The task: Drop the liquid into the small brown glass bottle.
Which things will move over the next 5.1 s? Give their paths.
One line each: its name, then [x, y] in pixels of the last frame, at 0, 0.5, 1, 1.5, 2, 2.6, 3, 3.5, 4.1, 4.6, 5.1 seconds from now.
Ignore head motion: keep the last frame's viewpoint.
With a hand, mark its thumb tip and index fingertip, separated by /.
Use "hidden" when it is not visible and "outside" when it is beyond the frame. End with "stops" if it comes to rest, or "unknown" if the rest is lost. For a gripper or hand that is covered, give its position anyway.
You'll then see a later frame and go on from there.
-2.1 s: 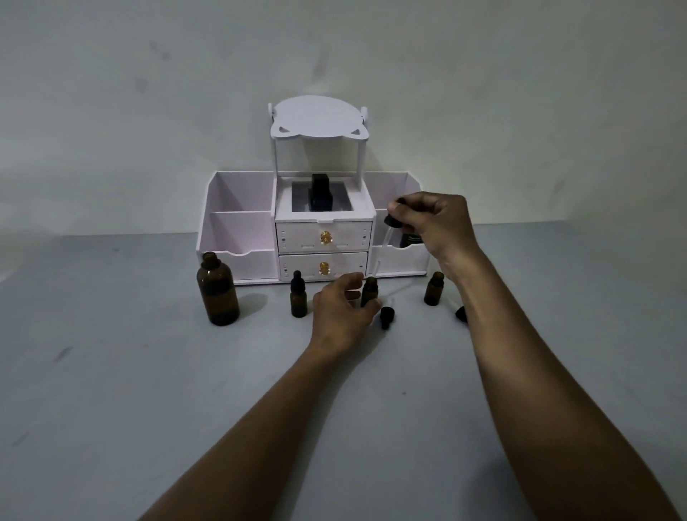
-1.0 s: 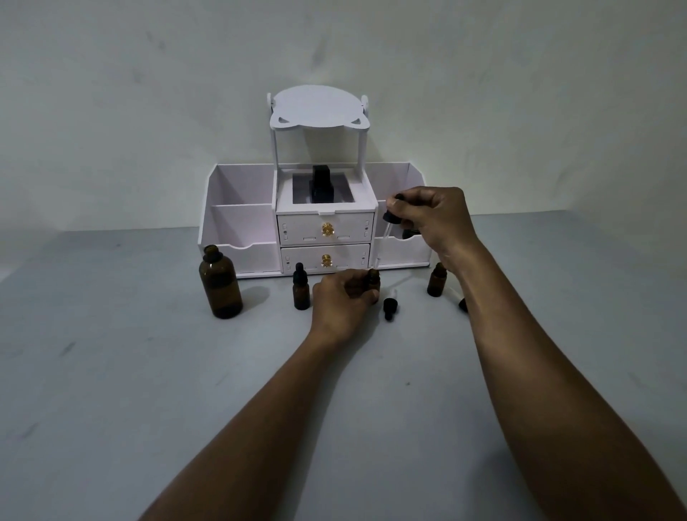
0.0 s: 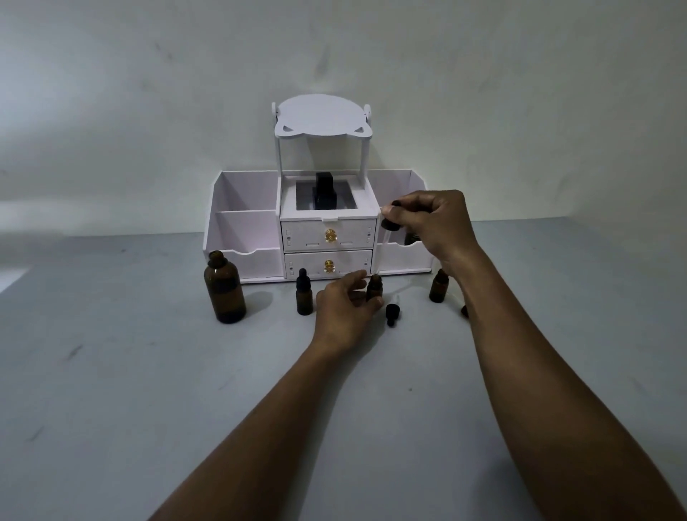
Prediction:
large glass dropper with black cap: [391, 223] [361, 181] [244, 199] [233, 206] [218, 258] [212, 242] [231, 163] [394, 216] [397, 226] [393, 235] [395, 235]
left hand: [380, 298]/[364, 270] [278, 292]/[268, 259] [219, 298]/[198, 268] [225, 306]/[217, 274] [226, 302]/[217, 276] [226, 303]/[217, 275] [206, 276]/[175, 245] [378, 301]/[356, 265] [383, 293]/[365, 268] [379, 294]/[373, 275] [377, 293]/[373, 276]
right hand: [386, 208]/[388, 208] [362, 160]/[363, 157] [248, 185]/[248, 177] [238, 189]/[233, 185] [212, 243]/[212, 238] [206, 227]/[208, 225] [229, 142]/[238, 134] [394, 199]/[393, 196] [399, 207]/[399, 207] [394, 215]/[395, 218] [396, 219]/[396, 221]

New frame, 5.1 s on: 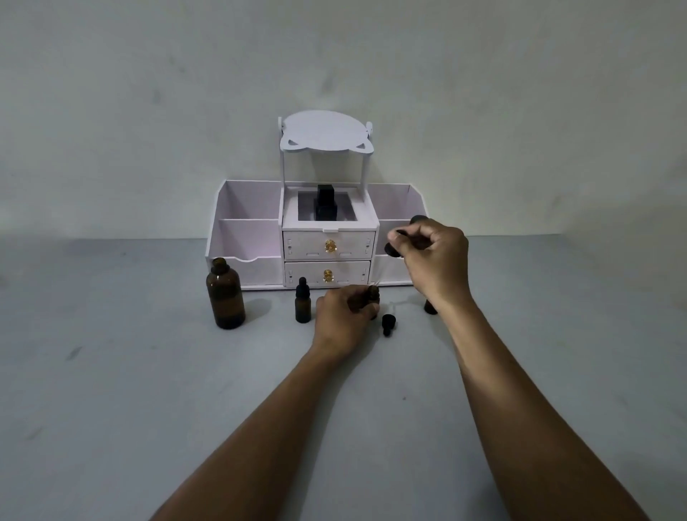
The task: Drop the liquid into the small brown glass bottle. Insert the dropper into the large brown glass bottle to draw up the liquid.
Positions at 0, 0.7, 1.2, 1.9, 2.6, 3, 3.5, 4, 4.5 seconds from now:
large glass dropper with black cap: [392, 249] [331, 203] [245, 205] [219, 263] stops
small glass dropper with black cap: [389, 322] [389, 322] [389, 322] [389, 322] [389, 322] [392, 324] [395, 266] [380, 275] [371, 288]
left hand: [374, 304]/[370, 287] [266, 297]/[263, 274] [225, 305]/[214, 279] [227, 309]/[221, 281] [317, 317]/[314, 304] [362, 310]/[346, 277] [376, 315]/[363, 285] [375, 312]/[369, 288] [375, 311]/[372, 290]
right hand: [393, 234]/[393, 236] [334, 185]/[336, 180] [248, 191]/[251, 188] [213, 249]/[212, 246] [404, 326]/[381, 309] [389, 327]/[379, 322] [399, 263]/[404, 252] [384, 272]/[385, 260] [374, 284]/[374, 264]

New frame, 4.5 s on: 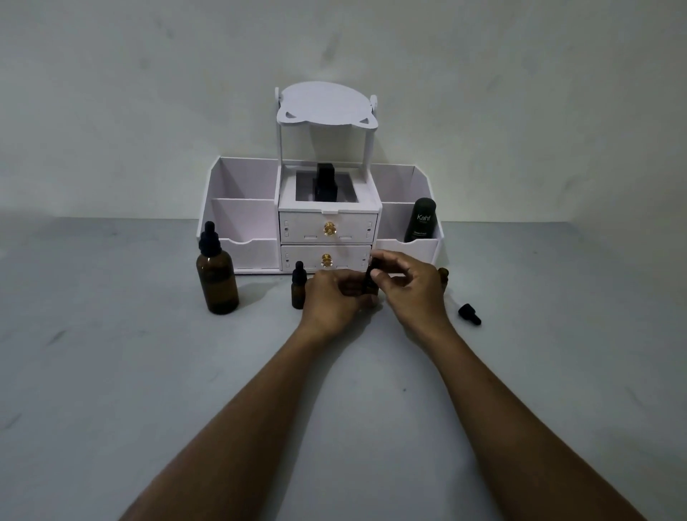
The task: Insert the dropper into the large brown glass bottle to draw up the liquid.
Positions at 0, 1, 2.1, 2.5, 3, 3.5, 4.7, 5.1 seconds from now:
large glass dropper with black cap: [209, 243] [209, 243] [209, 243] [209, 243] [209, 243] [210, 247] [203, 131] [430, 175]
left hand: [376, 297]/[374, 275] [378, 298]/[378, 277] [375, 299]/[381, 279] [342, 308]/[338, 285] [197, 287]/[165, 252] [219, 288]/[211, 257] [207, 268]/[156, 227] [402, 322]/[398, 295]
right hand: [376, 268]/[377, 248] [376, 262]/[384, 246] [375, 270]/[380, 255] [381, 252]/[389, 235] [228, 239]/[236, 216] [207, 228]/[215, 221] [210, 114]/[215, 108] [436, 157]/[435, 152]

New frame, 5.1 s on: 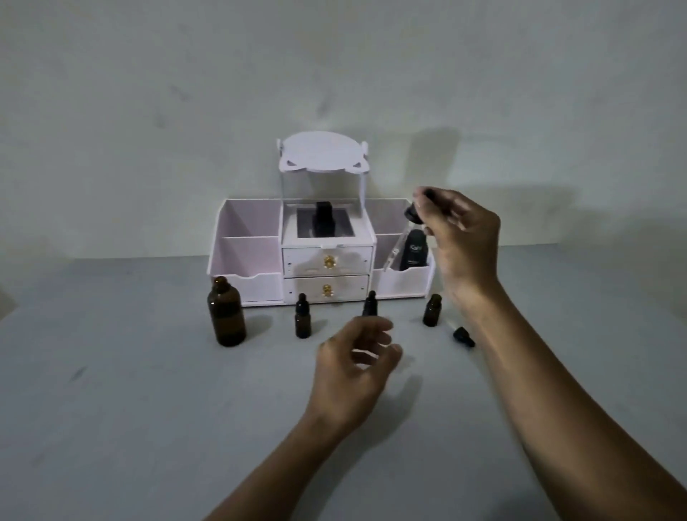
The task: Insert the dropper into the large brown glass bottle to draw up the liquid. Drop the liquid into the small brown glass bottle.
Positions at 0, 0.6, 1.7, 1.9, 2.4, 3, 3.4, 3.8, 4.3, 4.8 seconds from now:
large glass dropper with black cap: [414, 214] [479, 246] [462, 261] [462, 261] [445, 242] [261, 226] [242, 234] [215, 251] [220, 282] [219, 281]
left hand: [397, 346]/[392, 321] [446, 313]/[417, 288] [435, 314]/[436, 297] [436, 315]/[434, 295] [397, 345]/[386, 304] [213, 309]/[193, 284] [225, 320]/[215, 293] stops
right hand: [419, 198]/[417, 194] [484, 235]/[485, 233] [463, 250]/[469, 249] [464, 248]/[467, 248] [453, 231]/[458, 220] [271, 216]/[272, 204] [251, 223]/[251, 215] [218, 239]/[219, 232] [222, 269]/[221, 267] [220, 267]/[220, 266]

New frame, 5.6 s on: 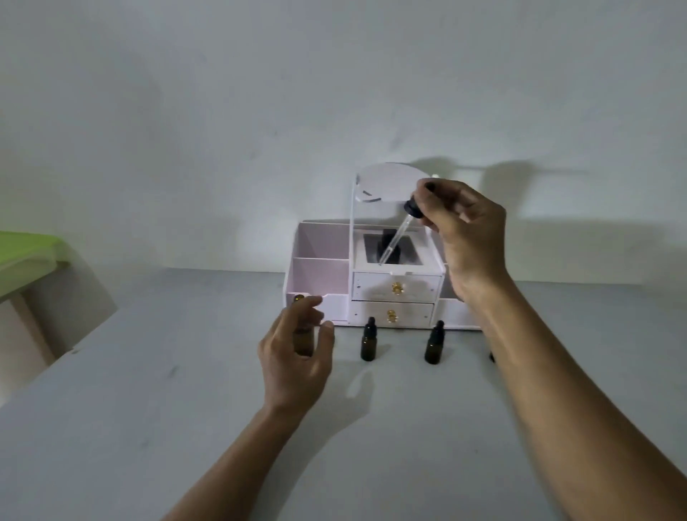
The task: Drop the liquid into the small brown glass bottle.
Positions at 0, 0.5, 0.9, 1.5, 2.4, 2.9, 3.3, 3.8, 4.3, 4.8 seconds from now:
large glass dropper with black cap: [414, 207] [559, 282] [553, 294] [540, 297] [557, 290] [457, 266] [363, 246] [331, 258] [301, 292] [302, 298]
left hand: [325, 322]/[319, 303] [513, 355]/[498, 325] [517, 352]/[482, 321] [506, 353]/[503, 335] [511, 358]/[490, 330] [363, 344]/[360, 327] [288, 332]/[268, 310] [307, 343]/[300, 311] [304, 343]/[296, 316] [302, 344]/[297, 317]
right hand: [418, 192]/[420, 186] [566, 269]/[571, 264] [558, 283]/[564, 279] [543, 287]/[546, 285] [566, 277]/[565, 276] [468, 252]/[468, 249] [372, 235]/[372, 236] [336, 246]/[337, 243] [295, 280]/[297, 279] [300, 286]/[298, 289]

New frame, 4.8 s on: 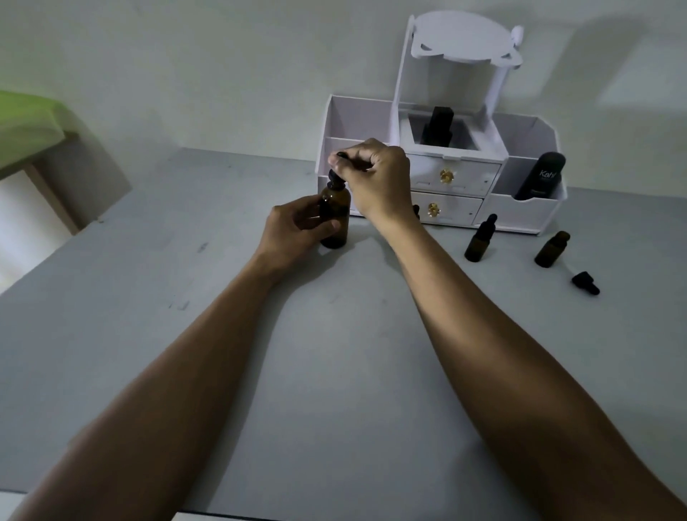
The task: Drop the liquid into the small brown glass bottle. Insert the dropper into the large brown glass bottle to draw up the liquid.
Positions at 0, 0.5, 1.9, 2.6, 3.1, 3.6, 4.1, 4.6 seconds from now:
large glass dropper with black cap: [338, 175] [340, 156] [656, 176] [623, 189] [620, 193] [659, 168] [482, 103] [384, 125]
left hand: [334, 228]/[329, 199] [333, 228]/[326, 200] [563, 256]/[532, 221] [559, 256]/[560, 237] [557, 257]/[564, 239] [562, 269]/[540, 230] [343, 188]/[329, 164] [329, 224]/[325, 194]
right hand: [336, 159]/[334, 164] [336, 137]/[340, 139] [669, 157]/[669, 157] [635, 172]/[630, 174] [634, 177]/[628, 181] [682, 145]/[677, 148] [500, 85]/[497, 87] [393, 109]/[392, 108]

